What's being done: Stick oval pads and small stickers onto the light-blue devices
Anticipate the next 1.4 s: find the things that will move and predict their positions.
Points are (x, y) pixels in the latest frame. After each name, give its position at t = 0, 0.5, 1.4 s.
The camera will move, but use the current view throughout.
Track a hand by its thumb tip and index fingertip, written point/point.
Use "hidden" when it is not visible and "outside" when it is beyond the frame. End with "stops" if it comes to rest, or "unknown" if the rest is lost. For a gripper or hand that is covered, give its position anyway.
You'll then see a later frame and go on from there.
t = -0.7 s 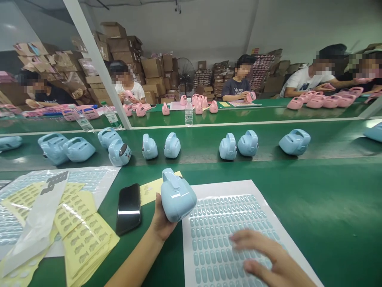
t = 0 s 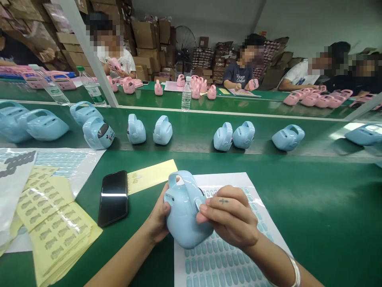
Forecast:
light-blue Mickey device: (187, 211) (186, 209) (171, 194)
left hand: (168, 203)/(183, 179) (168, 201)/(179, 178) (150, 194)/(174, 181)
right hand: (201, 209)/(201, 211) (198, 206)/(199, 207) (168, 181)/(159, 161)

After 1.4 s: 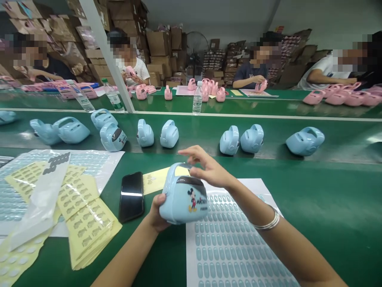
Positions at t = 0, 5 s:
light-blue Mickey device: (184, 196) (173, 136)
light-blue Mickey device: (230, 141) (186, 188)
left hand: (166, 196)/(187, 184) (192, 203)/(178, 170)

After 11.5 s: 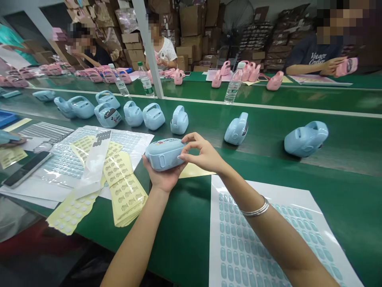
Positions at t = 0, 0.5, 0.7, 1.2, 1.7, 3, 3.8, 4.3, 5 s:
light-blue Mickey device: (166, 153) (166, 153) (163, 154) (148, 151) (146, 148) (189, 119) stops
light-blue Mickey device: (236, 130) (236, 130) (236, 130) (236, 130) (236, 130) hidden (237, 147) (199, 134) (163, 147)
left hand: (144, 151)/(169, 141) (144, 152)/(167, 142) (139, 153)/(160, 142) (125, 153)/(144, 138) (124, 150)/(146, 139) unknown
right hand: (179, 157)/(182, 157) (179, 151)/(180, 154) (174, 164)/(175, 168) (178, 158)/(179, 160) (189, 153)/(193, 157) (292, 186)/(286, 189) (290, 157)/(284, 162) (233, 185)/(236, 187) (192, 160)/(194, 162)

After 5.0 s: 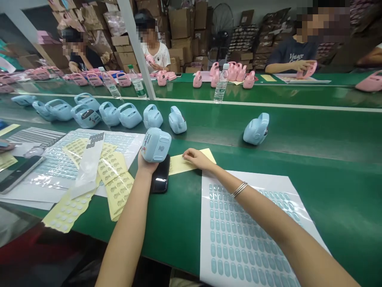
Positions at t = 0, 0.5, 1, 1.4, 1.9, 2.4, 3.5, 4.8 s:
light-blue Mickey device: (156, 145) (153, 145) (111, 149) (163, 143) (172, 144) (159, 141) (148, 140) (158, 138)
small yellow sticker sheet: (190, 162) (191, 160) (189, 158) (197, 161) (199, 161) stops
left hand: (143, 146)/(151, 139) (139, 146)/(146, 136) (122, 141)/(127, 136) (156, 148)/(161, 141) (161, 147)/(170, 143) (147, 143)/(156, 139) (139, 147)/(145, 137) (145, 142)/(156, 135)
right hand: (184, 156)/(185, 157) (186, 151)/(186, 154) (161, 145)/(162, 144) (189, 142)/(189, 145) (196, 142)/(196, 146) (189, 148)/(191, 150) (175, 161)/(179, 163) (202, 172)/(200, 169)

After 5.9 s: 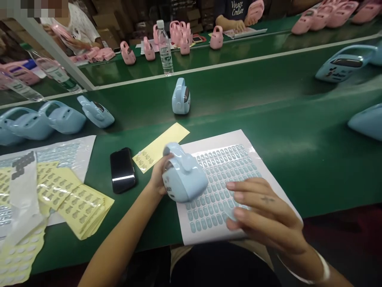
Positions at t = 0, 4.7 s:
light-blue Mickey device: (184, 174) (189, 100)
right hand: (227, 215)/(225, 215) (169, 83)/(176, 88)

